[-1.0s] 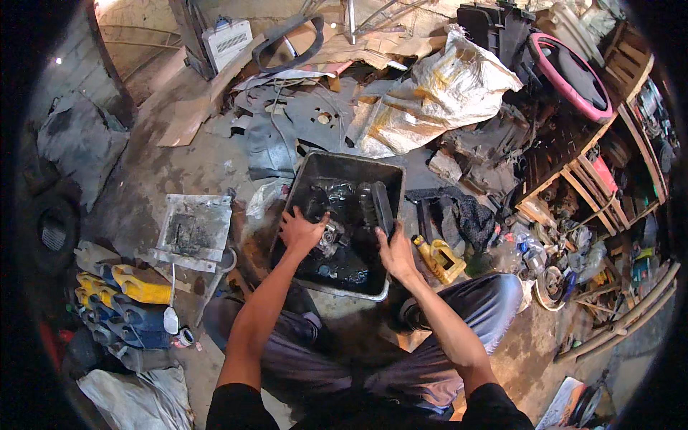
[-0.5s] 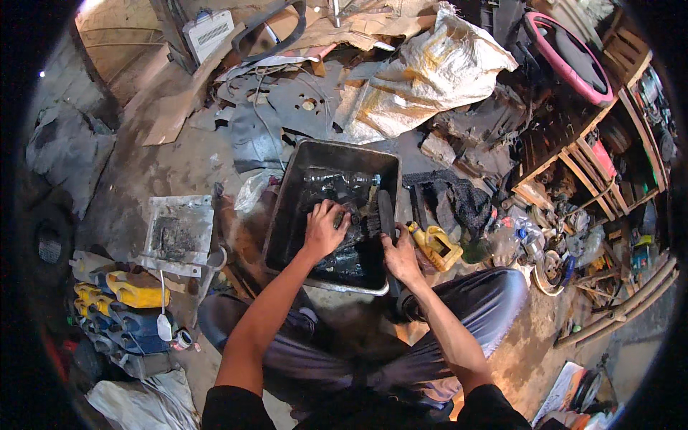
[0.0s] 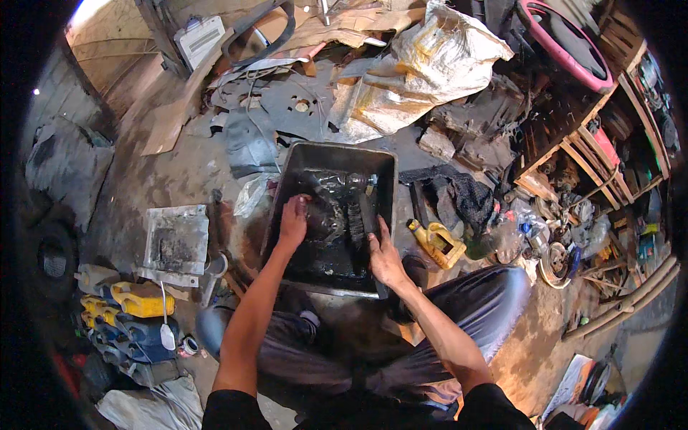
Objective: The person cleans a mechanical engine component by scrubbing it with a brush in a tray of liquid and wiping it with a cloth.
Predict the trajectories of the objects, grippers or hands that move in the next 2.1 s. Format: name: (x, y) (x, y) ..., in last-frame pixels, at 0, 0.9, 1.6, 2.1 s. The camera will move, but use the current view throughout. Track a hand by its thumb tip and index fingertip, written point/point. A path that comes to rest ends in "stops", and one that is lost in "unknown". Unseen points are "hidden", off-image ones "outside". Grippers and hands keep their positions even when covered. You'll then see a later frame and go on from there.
black scrub brush: (364, 218) (353, 201) (372, 203) (371, 211)
greasy metal engine component: (323, 218) (322, 216) (334, 223) (337, 221)
left hand: (302, 198)/(308, 200) (320, 212)/(316, 199) (342, 241)/(324, 214) (344, 238)/(321, 216)
right hand: (370, 235)/(383, 216) (353, 226)/(365, 207) (372, 219)/(383, 205) (377, 235)/(386, 214)

